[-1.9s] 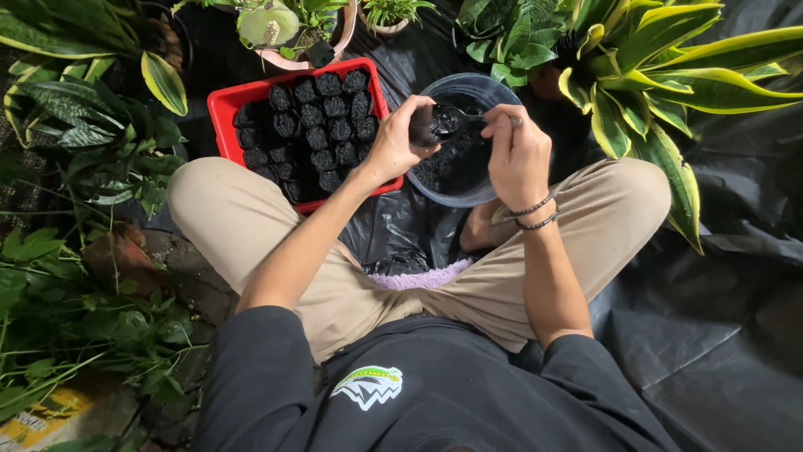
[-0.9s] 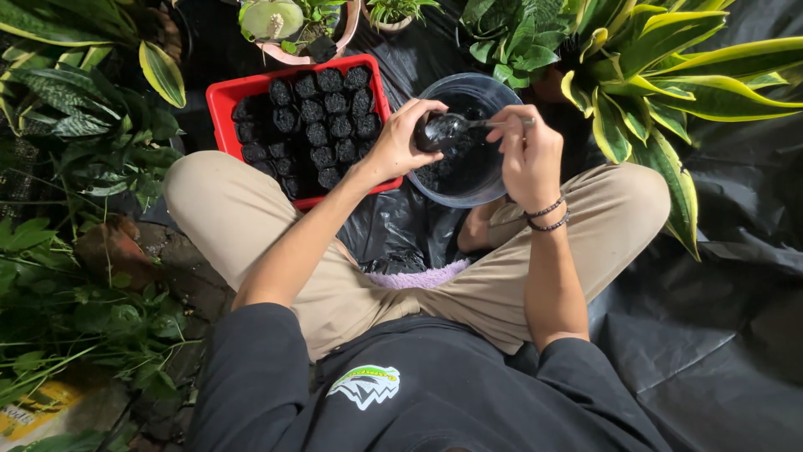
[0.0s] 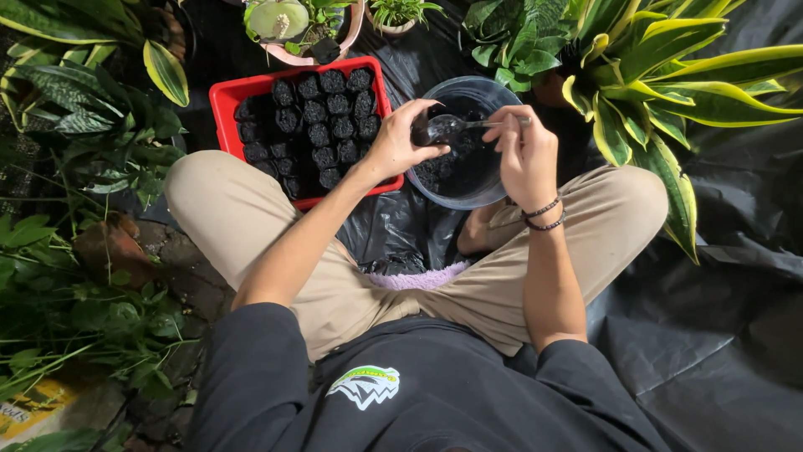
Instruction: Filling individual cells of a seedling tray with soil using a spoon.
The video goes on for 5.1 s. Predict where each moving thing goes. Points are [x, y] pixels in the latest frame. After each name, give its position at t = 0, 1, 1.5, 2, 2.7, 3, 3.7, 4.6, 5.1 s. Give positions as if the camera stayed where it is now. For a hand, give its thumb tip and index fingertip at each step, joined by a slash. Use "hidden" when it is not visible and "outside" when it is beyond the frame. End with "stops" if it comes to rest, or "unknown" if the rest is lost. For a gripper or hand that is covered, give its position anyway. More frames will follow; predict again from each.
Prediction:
small black seedling pot: [428, 129] [432, 138] [433, 144] [428, 126] [418, 105] [407, 105] [408, 108] [415, 114] [442, 128]
metal spoon: [472, 124] [470, 135] [471, 138] [516, 114] [446, 154] hidden hidden [471, 133] [521, 125]
left hand: [443, 154]/[439, 107] [443, 168]/[450, 117] [448, 176]/[449, 120] [445, 156]/[434, 102] [433, 132]/[421, 89] [421, 133]/[412, 84] [418, 132]/[410, 88] [420, 138]/[412, 94] [435, 148]/[444, 109]
right hand: [513, 116]/[493, 118] [505, 121]/[484, 127] [507, 124]/[486, 129] [573, 112]/[546, 109] [460, 139]/[464, 142] [456, 150]/[459, 148] [441, 148]/[446, 151] [500, 119]/[487, 135] [573, 126]/[547, 137]

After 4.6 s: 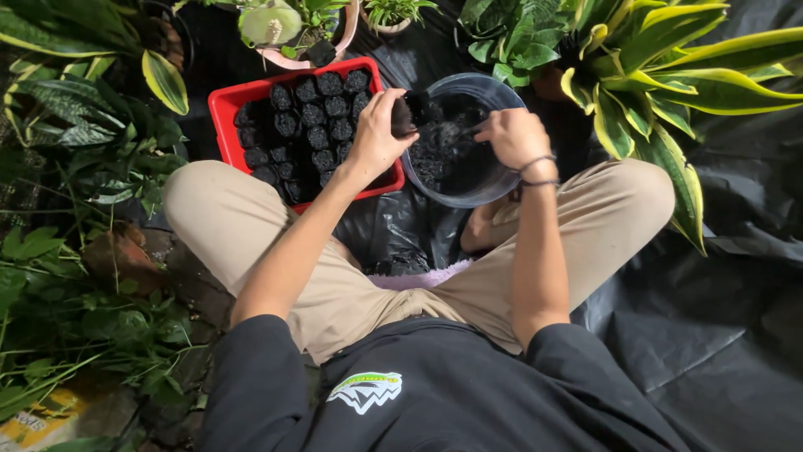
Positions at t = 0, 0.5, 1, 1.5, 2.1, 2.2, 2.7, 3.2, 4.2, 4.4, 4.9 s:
small black seedling pot: [409, 113] [438, 127] [441, 121] [437, 117] [434, 120] [433, 121] [434, 120] [433, 122] [433, 122] [430, 123] [427, 138]
metal spoon: [467, 131] [515, 122] [493, 107] [484, 106] [483, 107] [477, 117] [475, 124] [479, 118] [480, 115] [471, 123] [465, 130]
left hand: [416, 138]/[405, 93] [431, 146]/[439, 108] [455, 148]/[443, 101] [454, 145]/[442, 98] [447, 143]/[446, 91] [450, 147]/[446, 96] [447, 145]/[444, 102] [441, 146]/[442, 95] [446, 150]/[444, 96] [455, 152]/[444, 98] [444, 164]/[438, 111]
right hand: [495, 116]/[483, 132] [568, 121]/[542, 133] [514, 119]/[504, 103] [498, 141]/[489, 120] [514, 134]/[505, 123] [506, 136]/[493, 129] [501, 137]/[493, 133] [508, 135]/[500, 128] [510, 129]/[495, 125] [508, 130]/[489, 130] [496, 129]/[482, 130]

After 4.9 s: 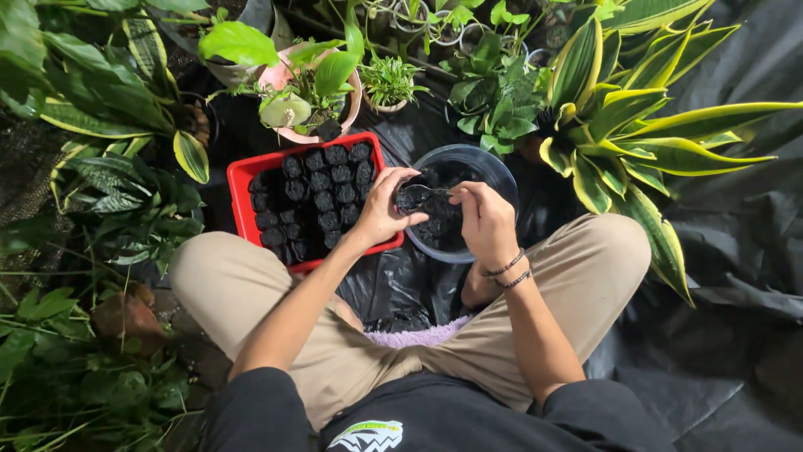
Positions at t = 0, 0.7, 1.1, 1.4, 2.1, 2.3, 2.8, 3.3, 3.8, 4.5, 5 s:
small black seedling pot: [410, 197] [406, 195] [408, 198] [413, 201] [412, 201] [415, 201] [406, 192] [393, 180] [394, 179] [407, 184] [417, 179]
metal spoon: [439, 191] [443, 189] [446, 189] [451, 186] [498, 171] [488, 192] hidden hidden hidden [479, 174] [464, 161]
left hand: [427, 220]/[419, 174] [424, 215]/[414, 177] [424, 219]/[416, 178] [419, 230]/[420, 183] [425, 233]/[419, 183] [427, 235]/[424, 183] [425, 223]/[410, 169] [411, 204]/[392, 162] [410, 201]/[393, 161] [406, 204]/[404, 167] [423, 199]/[413, 161]
right hand: [466, 189]/[454, 191] [476, 184]/[463, 185] [476, 183]/[465, 184] [478, 181]/[467, 179] [544, 164]/[527, 167] [515, 179]/[508, 181] [457, 194]/[457, 197] [464, 202]/[467, 206] [449, 229]/[449, 225] [502, 168]/[501, 166] [487, 161]/[493, 164]

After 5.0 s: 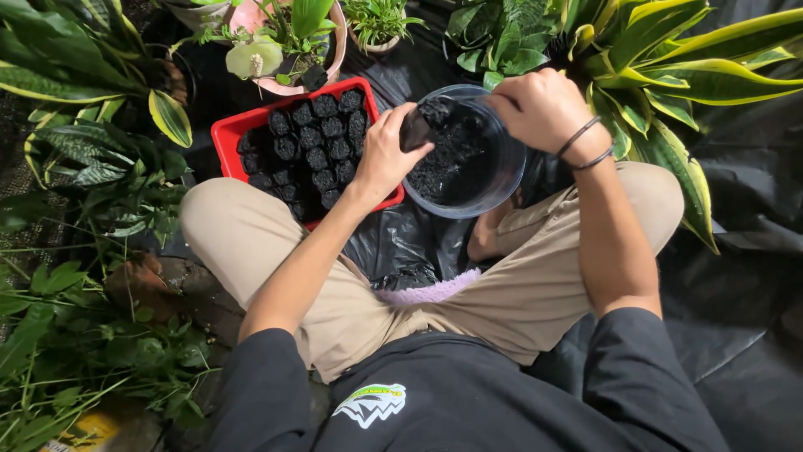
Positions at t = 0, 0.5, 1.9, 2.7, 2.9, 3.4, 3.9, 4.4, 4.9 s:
small black seedling pot: [419, 127] [413, 118] [397, 127] [402, 127] [404, 128] [403, 126] [398, 126] [391, 121] [394, 120]
metal spoon: [470, 102] [436, 104] [431, 113] [437, 116] [438, 112] [436, 107] [435, 106] [445, 86] hidden
left hand: [427, 149]/[414, 106] [432, 137]/[409, 94] [430, 155]/[400, 101] [420, 150]/[398, 105] [425, 154]/[407, 97] [413, 148]/[402, 100] [416, 146]/[401, 96] [409, 141]/[389, 101] [412, 144]/[390, 100]
right hand: [496, 100]/[503, 103] [457, 136]/[440, 117] [467, 90]/[452, 102] [461, 99]/[454, 103] [464, 93]/[452, 100] [459, 92]/[445, 99] [468, 90]/[451, 97] [484, 74]/[474, 75] [436, 182]/[440, 180]

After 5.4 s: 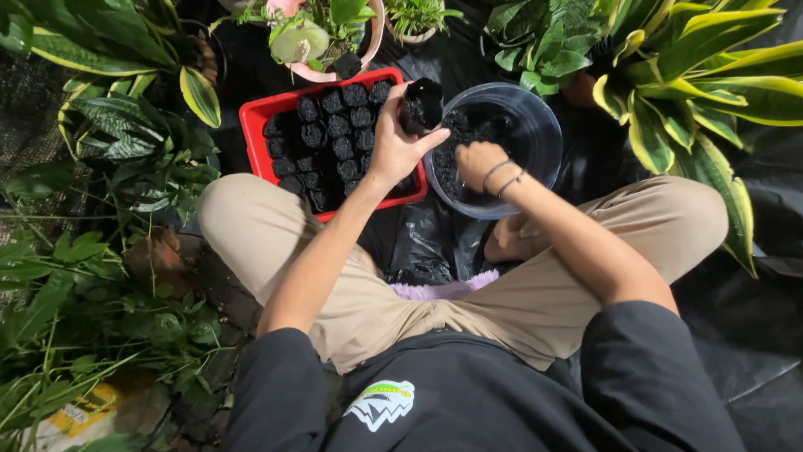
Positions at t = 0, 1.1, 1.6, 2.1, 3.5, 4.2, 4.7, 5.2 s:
small black seedling pot: [422, 108] [438, 119] [454, 125] [453, 108] [445, 114] [445, 119] stops
metal spoon: hidden [475, 141] [539, 101] [497, 97] [488, 106] [494, 112] [499, 113] [493, 120]
left hand: [445, 136]/[420, 87] [446, 142]/[429, 99] [452, 144]/[452, 103] [468, 129]/[446, 87] [464, 137]/[439, 91] [448, 140]/[448, 92] [455, 141]/[441, 94] [458, 142]/[448, 101]
right hand: [463, 163]/[470, 162] [483, 134]/[484, 132] [577, 82]/[559, 89] [516, 124]/[505, 107] [522, 114]/[511, 105] [534, 105]/[520, 102] [544, 102]/[528, 104] [535, 112]/[521, 111]

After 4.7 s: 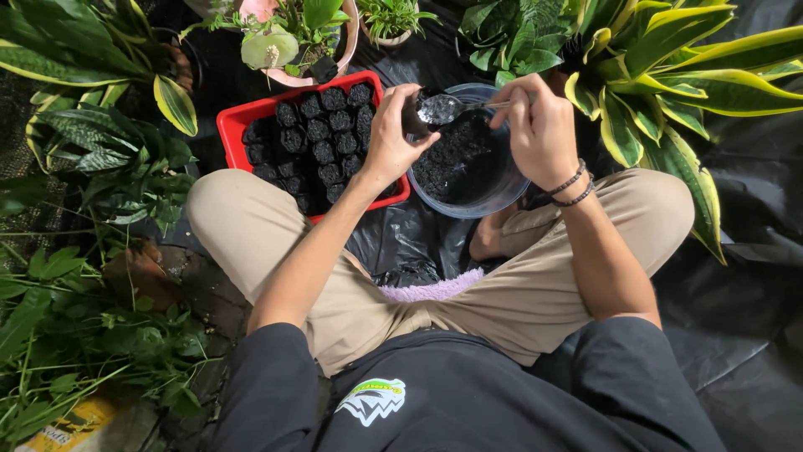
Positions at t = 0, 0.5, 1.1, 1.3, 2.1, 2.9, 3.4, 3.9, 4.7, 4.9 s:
small black seedling pot: [422, 114] [426, 118] [404, 122] [381, 122] [379, 144] [390, 115] [406, 114] [421, 130] [419, 118] [417, 118]
metal spoon: [474, 107] [468, 113] [505, 115] hidden hidden hidden [484, 131] [514, 107] [443, 107] [449, 104]
left hand: [435, 137]/[419, 90] [438, 137]/[425, 97] [422, 146]/[408, 103] [404, 138]/[383, 95] [394, 163]/[378, 122] [408, 139]/[388, 94] [415, 139]/[398, 92] [423, 150]/[423, 107] [435, 144]/[418, 97] [428, 143]/[412, 97]
right hand: [517, 94]/[502, 96] [509, 104]/[495, 104] [548, 97]/[532, 103] [481, 134]/[490, 132] [466, 142]/[471, 142] [459, 147]/[466, 146] [504, 117]/[501, 144] [556, 97]/[539, 137] [451, 144]/[443, 119] [459, 146]/[451, 119]

